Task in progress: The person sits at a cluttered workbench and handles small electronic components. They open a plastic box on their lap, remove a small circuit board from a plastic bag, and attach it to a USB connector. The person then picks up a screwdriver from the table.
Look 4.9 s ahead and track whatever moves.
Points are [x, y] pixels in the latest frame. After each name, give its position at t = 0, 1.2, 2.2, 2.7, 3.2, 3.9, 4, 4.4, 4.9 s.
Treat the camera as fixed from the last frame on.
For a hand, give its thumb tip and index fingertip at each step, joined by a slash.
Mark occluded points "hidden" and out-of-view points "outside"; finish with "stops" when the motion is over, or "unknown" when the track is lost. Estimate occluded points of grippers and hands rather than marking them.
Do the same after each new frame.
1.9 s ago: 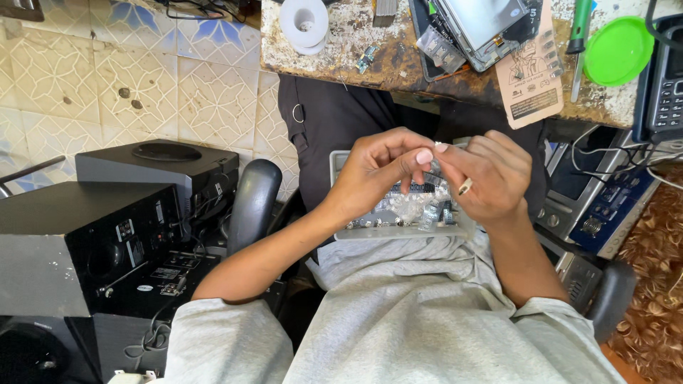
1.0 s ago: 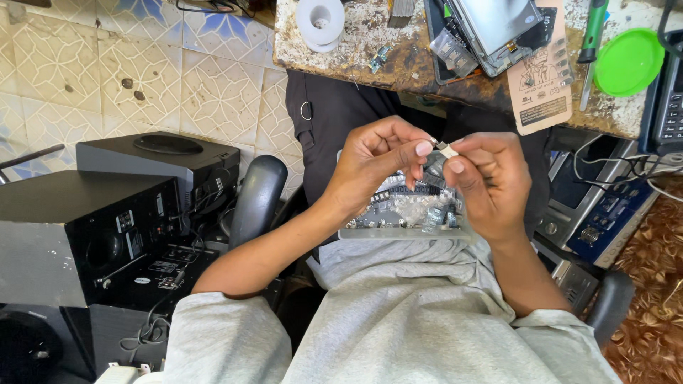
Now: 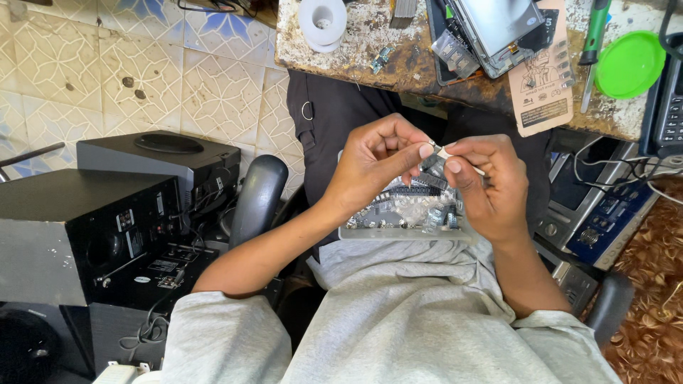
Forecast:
small blue-green circuit board: [380, 60] [380, 60] [380, 57] [387, 61] [383, 71] [430, 137] [432, 139] [431, 139] [435, 146]
white USB plug with short cable stub: [445, 155] [436, 158] [440, 140] [438, 146] [429, 151] [448, 147] [449, 149] [447, 148] [451, 154]
tiny metal USB port: [437, 148] [429, 155] [437, 134] [434, 139] [424, 146] [444, 142] [446, 144] [445, 145] [449, 151]
left hand: [427, 152]/[429, 144] [424, 156]/[423, 152] [383, 68]/[378, 48] [383, 70]/[379, 59] [379, 75]/[380, 68] [421, 144]/[432, 126] [421, 145]/[434, 128] [426, 150]/[435, 129] [428, 157]/[439, 137]
right hand: [454, 157]/[450, 146] [444, 161]/[438, 152] [441, 144]/[431, 143] [437, 150]/[430, 147] [427, 155]/[421, 152] [447, 150]/[445, 155] [449, 150]/[446, 155] [446, 149]/[442, 154] [450, 153]/[447, 160]

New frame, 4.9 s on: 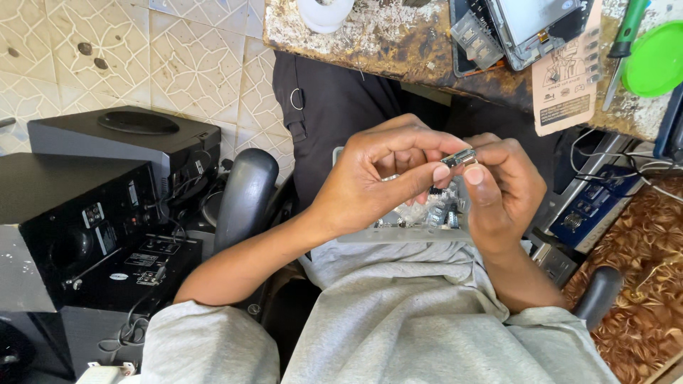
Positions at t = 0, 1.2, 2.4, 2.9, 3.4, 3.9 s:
small blue-green circuit board: [458, 159] [469, 174] [468, 179] [467, 179] [467, 181] [469, 186]
white USB plug with short cable stub: [471, 164] [481, 180] [479, 190] [478, 190] [480, 190] [483, 193]
tiny metal USB port: [468, 160] [479, 176] [478, 185] stops
left hand: [448, 171]/[463, 148] [454, 186]/[473, 161] [453, 188]/[469, 167] [453, 187]/[468, 167] [455, 192]/[470, 169] [459, 197]/[473, 175]
right hand: [471, 164]/[464, 169] [484, 183]/[472, 186] [478, 194]/[471, 191] [482, 194]/[475, 191] stops

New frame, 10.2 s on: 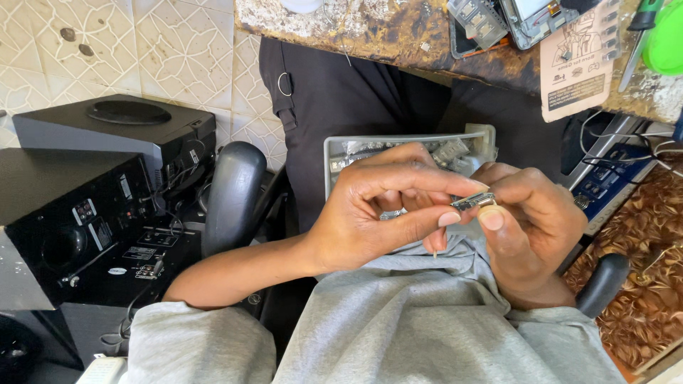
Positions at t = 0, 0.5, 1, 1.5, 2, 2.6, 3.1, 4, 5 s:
small blue-green circuit board: [472, 199] [472, 199] [471, 198] [471, 198] [471, 198] [470, 198] [417, 80] [389, 15] [389, 15]
white USB plug with short cable stub: [489, 205] [488, 204] [487, 204] [487, 204] [487, 205] [486, 205] [479, 192] [456, 183] [446, 181]
tiny metal USB port: [487, 201] [486, 200] [485, 199] [485, 199] [485, 201] [484, 201] [476, 186] [452, 176] hidden
left hand: [453, 218]/[472, 185] [455, 218]/[473, 185] [453, 216]/[472, 185] [452, 216]/[471, 184] [453, 215]/[472, 186] [452, 213]/[471, 185] [406, 98]/[407, 76] [430, 144]/[431, 131] [445, 175]/[437, 179]
right hand: [488, 210]/[478, 208] [488, 209]/[479, 208] [488, 209]/[481, 207] [488, 209]/[477, 207] [487, 210]/[478, 210] [486, 209]/[480, 209] [479, 197]/[473, 197] [454, 190]/[450, 196] [440, 186]/[447, 197]

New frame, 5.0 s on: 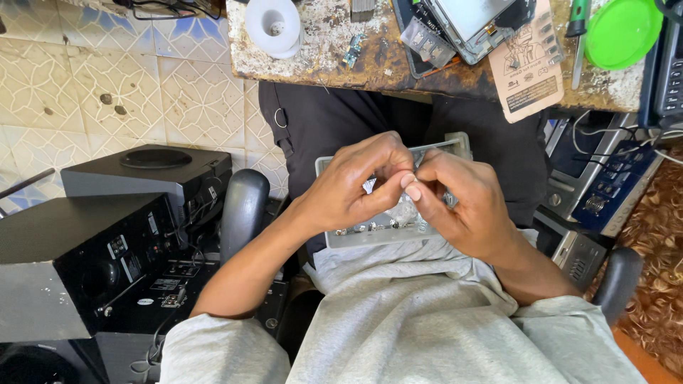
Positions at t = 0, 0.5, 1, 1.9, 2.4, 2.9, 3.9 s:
white USB plug with short cable stub: [416, 179] [425, 194] [432, 197] [438, 253] [513, 221] [448, 182] [583, 67]
left hand: [412, 173]/[407, 178] [419, 187]/[410, 191] [422, 197]/[418, 200] [424, 253]/[407, 249] [394, 193]/[390, 202] [405, 157]/[411, 180] [419, 162]/[437, 161]
right hand: [410, 183]/[421, 194] [413, 194]/[429, 205] [428, 198]/[435, 207] [435, 259]/[445, 259] [519, 228]/[502, 217] [411, 178]/[414, 164] [552, 54]/[567, 31]

